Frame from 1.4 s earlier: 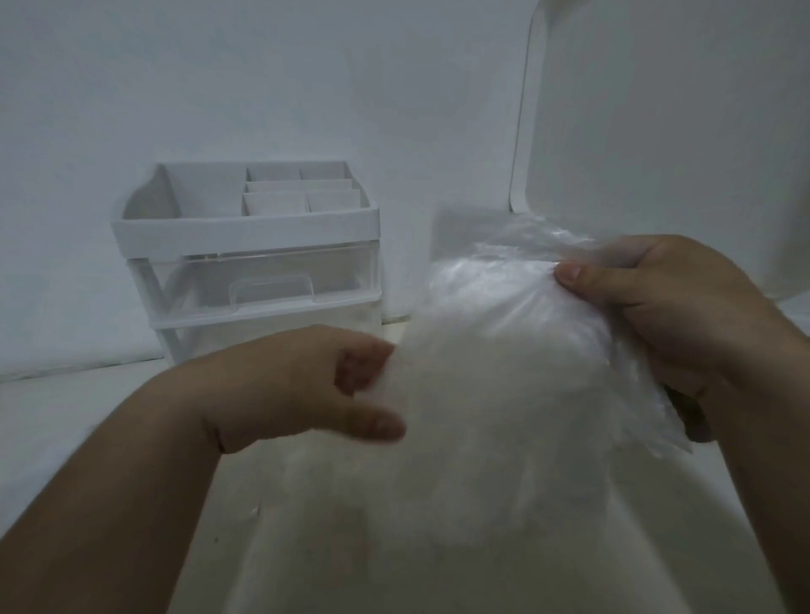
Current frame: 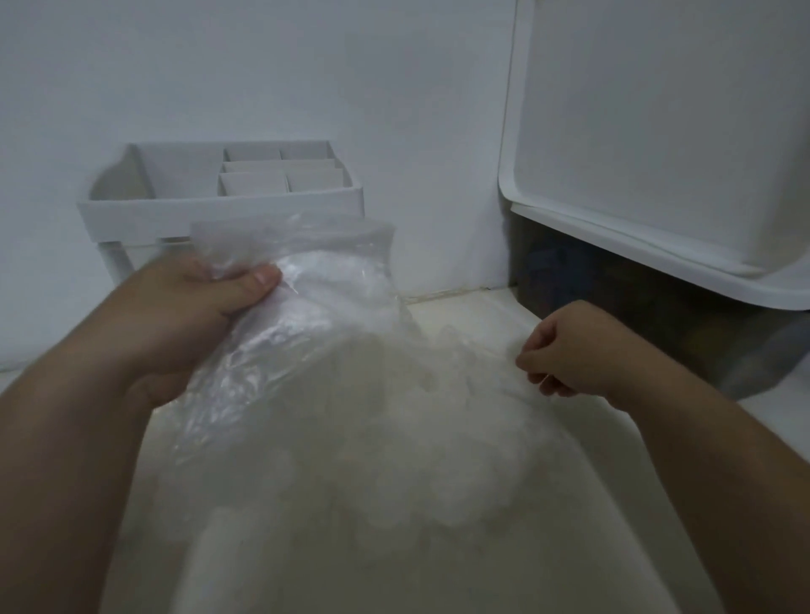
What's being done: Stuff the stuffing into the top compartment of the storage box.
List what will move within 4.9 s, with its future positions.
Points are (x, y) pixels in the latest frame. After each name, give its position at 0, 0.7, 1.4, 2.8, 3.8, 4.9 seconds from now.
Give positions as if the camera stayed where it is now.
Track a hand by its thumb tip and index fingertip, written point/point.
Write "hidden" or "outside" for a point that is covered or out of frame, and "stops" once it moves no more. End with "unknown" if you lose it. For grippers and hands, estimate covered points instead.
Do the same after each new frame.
bunch of clear plastic gloves: (291, 354) (359, 462) (425, 405) (439, 357) (423, 341) (493, 354)
left hand: (285, 269)/(290, 299) (355, 422)/(350, 414) (391, 374)/(403, 373) (409, 338)/(402, 308) (355, 225)/(370, 243) (435, 344)/(428, 336)
right hand: (517, 360)/(527, 374) (492, 363)/(513, 346) (490, 301)/(491, 303) (483, 281)/(460, 267) (471, 336)/(495, 339) (510, 264)/(496, 266)

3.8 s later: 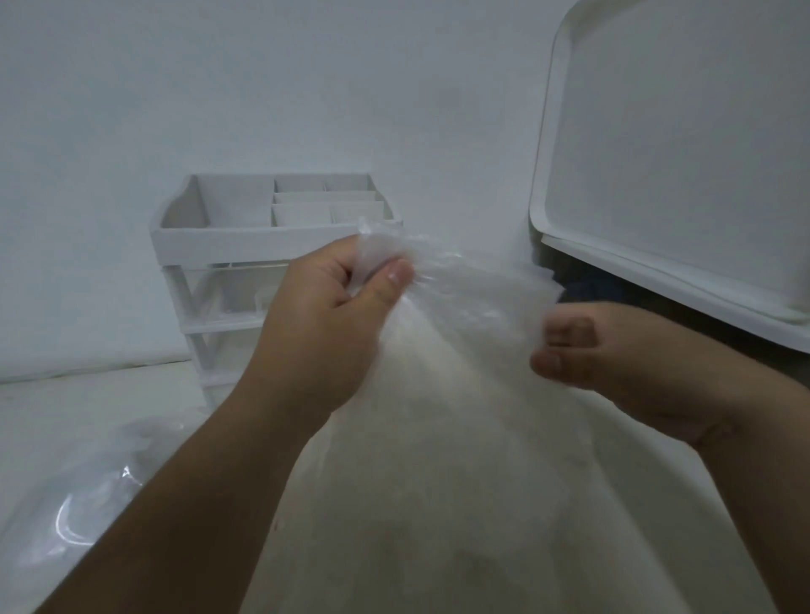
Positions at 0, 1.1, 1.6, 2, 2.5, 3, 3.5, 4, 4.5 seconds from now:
bunch of clear plastic gloves: (462, 373) (528, 389) (566, 388) (554, 391) (548, 388) (541, 397) (539, 414) (541, 426) (540, 422)
clear plastic drawer: (230, 352) (230, 352) (230, 352) (230, 352) (305, 356) (289, 403) (302, 445) (305, 430) (300, 426)
left hand: (402, 260)/(415, 277) (471, 375)/(463, 367) (415, 460)/(412, 442) (325, 327)/(329, 358) (311, 314)/(318, 342) (316, 361)/(325, 398) (310, 390)/(317, 436) (311, 379)/(330, 429) (308, 390)/(337, 445)
right hand: (513, 373)/(532, 374) (548, 301)/(534, 303) (568, 314)/(567, 313) (552, 317)/(552, 309) (550, 319)/(550, 309) (545, 317)/(548, 310) (541, 324)/(541, 323) (535, 326)/(534, 329) (533, 328)/(529, 321)

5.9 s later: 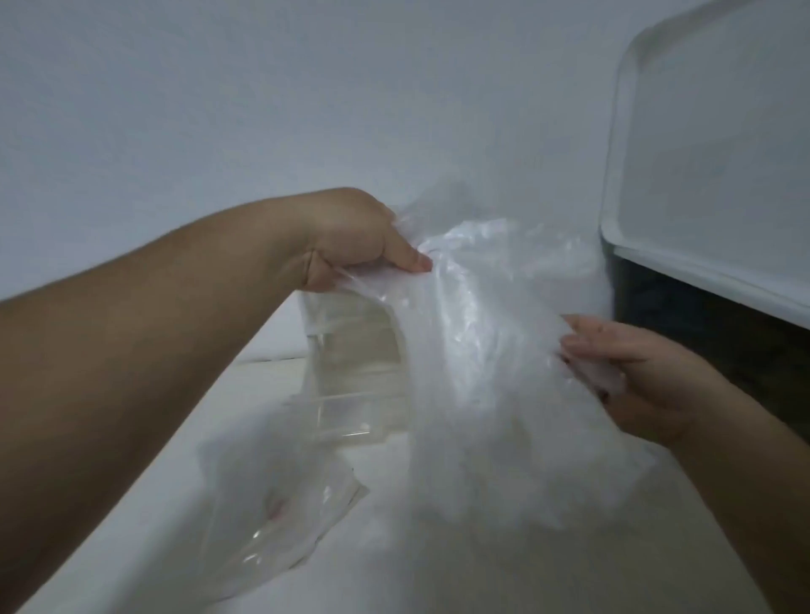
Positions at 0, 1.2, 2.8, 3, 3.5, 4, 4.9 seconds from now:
bunch of clear plastic gloves: (500, 361) (366, 350) (400, 367) stops
bunch of clear plastic gloves: (514, 462) (514, 462) (514, 462) (514, 462) (580, 440) (588, 475) (634, 487)
left hand: (430, 271)/(423, 266) (346, 318)/(322, 285) (347, 402)/(376, 358) (409, 331)/(415, 334) (606, 490)/(588, 465) (541, 427)/(532, 401) (620, 426)/(588, 401)
right hand: (574, 352)/(524, 337) (399, 390)/(381, 358) (487, 381)/(442, 397) (525, 321)/(486, 323) (594, 431)/(621, 426) (659, 477)/(617, 433) (679, 471)/(659, 401)

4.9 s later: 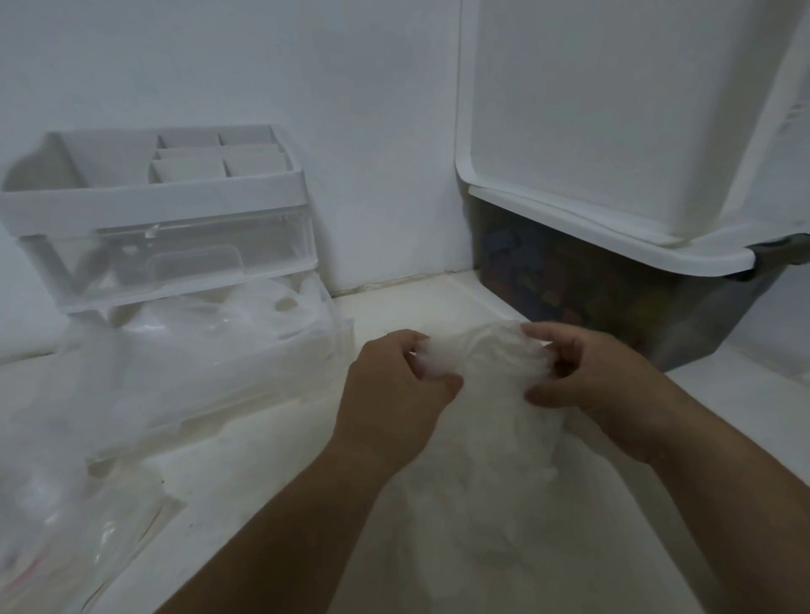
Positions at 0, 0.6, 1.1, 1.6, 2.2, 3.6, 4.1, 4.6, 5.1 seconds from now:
bunch of clear plastic gloves: (481, 437) (463, 419) (470, 430) (462, 431) (461, 435) (471, 424) (476, 427) (470, 432) (476, 435)
left hand: (470, 373)/(442, 351) (412, 335)/(422, 337) (426, 361)/(426, 358) (424, 339)/(431, 347) (410, 351)/(430, 350) (418, 329)/(433, 343) (436, 346)/(440, 349) (430, 337)/(437, 345) (435, 342)/(448, 355)
right hand: (524, 405)/(507, 340) (535, 369)/(515, 322) (503, 366)/(496, 350) (505, 375)/(491, 341) (516, 353)/(505, 350) (531, 342)/(510, 356) (538, 314)/(512, 343) (550, 308)/(529, 307) (551, 304)/(535, 342)

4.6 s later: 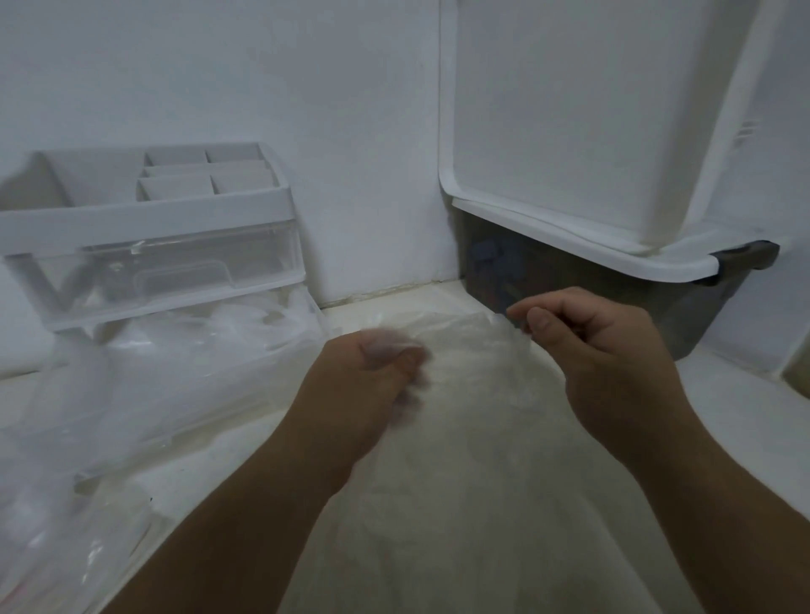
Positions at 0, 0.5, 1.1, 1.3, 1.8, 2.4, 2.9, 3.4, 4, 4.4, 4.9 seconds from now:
bunch of clear plastic gloves: (456, 437) (460, 439) (459, 440) (458, 440) (461, 437) (466, 418) (467, 423) (467, 424) (483, 430) (473, 421) (456, 434)
left hand: (417, 346)/(424, 353) (421, 351)/(434, 363) (438, 357)/(448, 369) (424, 351)/(439, 361) (423, 344)/(439, 357) (422, 331)/(424, 337) (434, 355)/(443, 346) (419, 347)/(429, 344) (479, 365)/(468, 301) (444, 349)/(454, 347) (438, 345)/(439, 346)
right hand: (530, 315)/(510, 314) (531, 311)/(517, 348) (493, 351)/(505, 353) (528, 335)/(506, 328) (537, 334)/(525, 316) (512, 339)/(513, 337) (503, 358)/(508, 335) (523, 318)/(495, 333) (484, 368)/(481, 367) (496, 376)/(488, 346) (475, 374)/(486, 423)

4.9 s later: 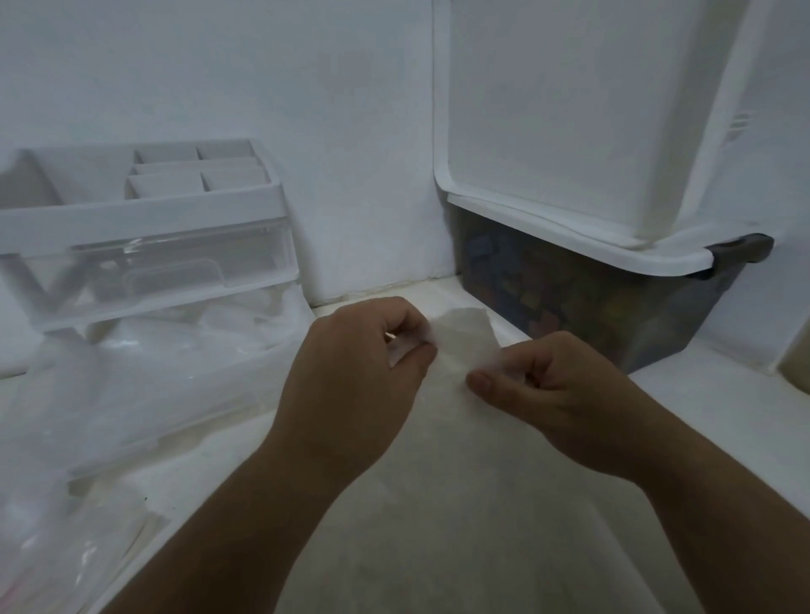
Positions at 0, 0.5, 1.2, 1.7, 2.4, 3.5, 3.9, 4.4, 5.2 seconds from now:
bunch of clear plastic gloves: (449, 430) (456, 447) (462, 447) (460, 428) (479, 405) (472, 396) (503, 380) (508, 385) (445, 333)
left hand: (432, 342)/(432, 342) (451, 360)/(447, 356) (455, 365)/(441, 363) (436, 341)/(425, 341) (455, 339)/(429, 311) (424, 326)/(421, 281) (437, 383)/(428, 376) (416, 435)/(415, 432) (385, 277)/(376, 286)
right hand: (469, 370)/(480, 419) (468, 382)/(482, 390) (483, 349)/(475, 363) (494, 344)/(493, 344) (523, 327)/(511, 312) (515, 349)/(480, 334) (538, 329)/(515, 336) (548, 319)/(525, 315) (474, 247)/(457, 253)

